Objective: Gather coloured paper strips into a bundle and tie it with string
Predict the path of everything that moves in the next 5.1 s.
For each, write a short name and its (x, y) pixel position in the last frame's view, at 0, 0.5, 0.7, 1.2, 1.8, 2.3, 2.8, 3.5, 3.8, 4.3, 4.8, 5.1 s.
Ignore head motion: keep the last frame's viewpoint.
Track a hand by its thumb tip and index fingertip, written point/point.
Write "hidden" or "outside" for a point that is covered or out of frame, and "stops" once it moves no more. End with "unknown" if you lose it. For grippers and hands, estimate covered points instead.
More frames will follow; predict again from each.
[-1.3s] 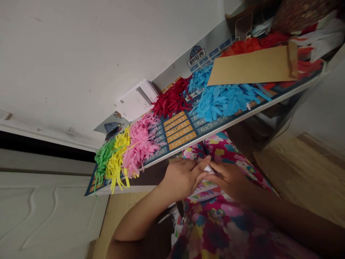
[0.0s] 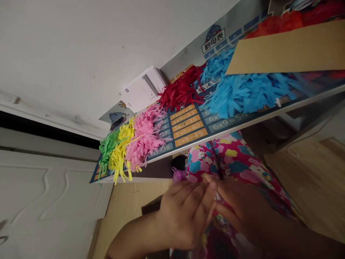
white packet with bunting print: (217, 199) (216, 200) (216, 201) (215, 194) (207, 199) (202, 198) (204, 205) (200, 185) (202, 182) (201, 184) (200, 196) (191, 219)
tan paper envelope: (291, 50) (291, 50) (291, 50) (291, 50) (291, 50) (291, 50) (291, 50) (274, 55) (292, 49) (275, 19) outside (251, 155)
left hand: (212, 205)/(216, 188) (206, 210)/(214, 189) (205, 209)/(214, 191) (206, 205)/(211, 185) (206, 197)/(200, 187) (207, 199)/(197, 188) (208, 202)/(202, 193) (189, 158)/(191, 151) (191, 154)/(190, 146) (190, 153)/(190, 146) (201, 158)/(203, 147) (165, 178)/(199, 172)
right hand: (216, 197)/(200, 178) (215, 198)/(201, 180) (215, 199)/(201, 183) (223, 192)/(204, 180) (215, 183)/(207, 182) (205, 192)/(204, 188) (212, 197)/(208, 191) (331, 59)/outside outside outside unknown

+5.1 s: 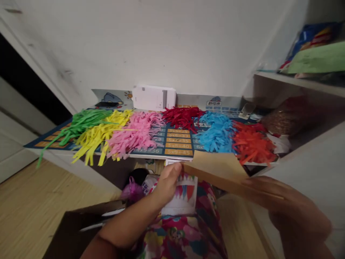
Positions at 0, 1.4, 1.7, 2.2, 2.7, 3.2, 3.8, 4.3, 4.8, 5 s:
white packet with bunting print: (182, 193) (182, 193) (182, 193) (182, 178) (179, 187) (184, 190) (188, 191) (185, 189) stops
tan paper envelope: (222, 173) (195, 163) (208, 173) (229, 95) (243, 125) stops
left hand: (176, 163)/(192, 171) (183, 164)/(174, 182) (184, 163)/(174, 182) (183, 154)/(184, 152) (182, 178)/(184, 171) (185, 186)/(182, 181) (183, 192)/(178, 191) (177, 191)/(183, 184) (177, 194)/(180, 187) (176, 192)/(180, 188)
right hand: (271, 204)/(251, 199) (198, 181)/(189, 182) (216, 193)/(225, 156) (245, 89)/(248, 82) (190, 176)/(198, 151) (185, 183)/(198, 153) (191, 182)/(174, 153) (185, 189)/(194, 156) (184, 192)/(194, 159) (184, 191)/(194, 159)

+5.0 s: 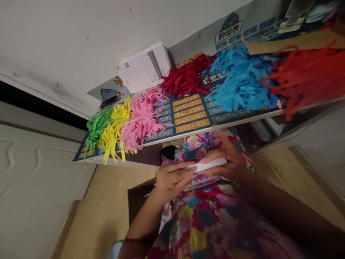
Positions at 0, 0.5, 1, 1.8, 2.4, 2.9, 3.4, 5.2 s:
white packet with bunting print: (205, 170) (206, 171) (194, 158) (198, 158) (200, 162) (201, 166) (171, 182) hidden
left hand: (195, 176)/(198, 171) (191, 179)/(195, 175) (186, 172)/(191, 165) (188, 176)/(197, 166) (190, 178)/(199, 168) (190, 179)/(193, 170) (172, 176)/(170, 160) unknown
right hand: (205, 172)/(209, 132) (205, 174)/(211, 129) (208, 172)/(207, 170) (199, 162)/(199, 165) (200, 170)/(204, 166) (203, 166)/(204, 152) unknown

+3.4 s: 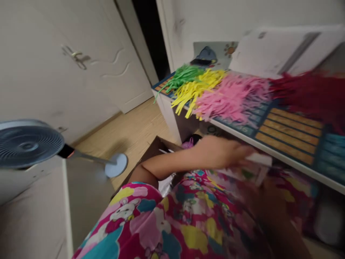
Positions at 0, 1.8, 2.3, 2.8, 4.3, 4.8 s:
white packet with bunting print: (249, 169) hidden (164, 167) hidden hidden hidden

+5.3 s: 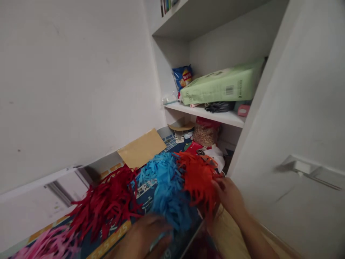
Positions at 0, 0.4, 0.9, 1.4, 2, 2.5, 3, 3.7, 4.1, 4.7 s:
pile of orange paper strips: (199, 178) (196, 178) (189, 179) (170, 158) (187, 155) (190, 163) (190, 163) (190, 163) (190, 164) (180, 159)
left hand: (170, 236)/(174, 230) (199, 173)/(210, 175) (189, 165)/(190, 169) (165, 141)/(166, 141) (163, 167)/(163, 169) (167, 180)/(165, 171) (152, 227)/(152, 209) outside outside outside
right hand: (213, 180)/(214, 183) (203, 178)/(201, 179) (191, 187)/(196, 176) (177, 160)/(174, 159) (187, 170)/(184, 166) (184, 174)/(182, 171) (212, 159)/(215, 156) (190, 154)/(191, 151) (190, 142)/(193, 143) (173, 130)/(174, 128)

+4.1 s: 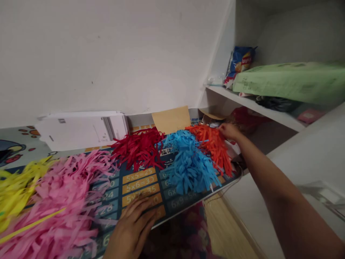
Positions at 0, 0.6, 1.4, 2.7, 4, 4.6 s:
pile of orange paper strips: (213, 146) (211, 138) (216, 143) (213, 148) stops
orange fringed paper sheet: hidden hidden (212, 124) (168, 126) (150, 193) (140, 189)
left hand: (152, 221)/(158, 211) (159, 215)/(164, 206) (213, 119)/(215, 123) (148, 115)/(153, 107) (139, 202)/(138, 205) (135, 208)/(151, 205)
right hand: (218, 128)/(219, 130) (211, 110)/(210, 109) (225, 121)/(222, 119) (162, 175)/(156, 166) (176, 192)/(181, 179) outside/(90, 230)

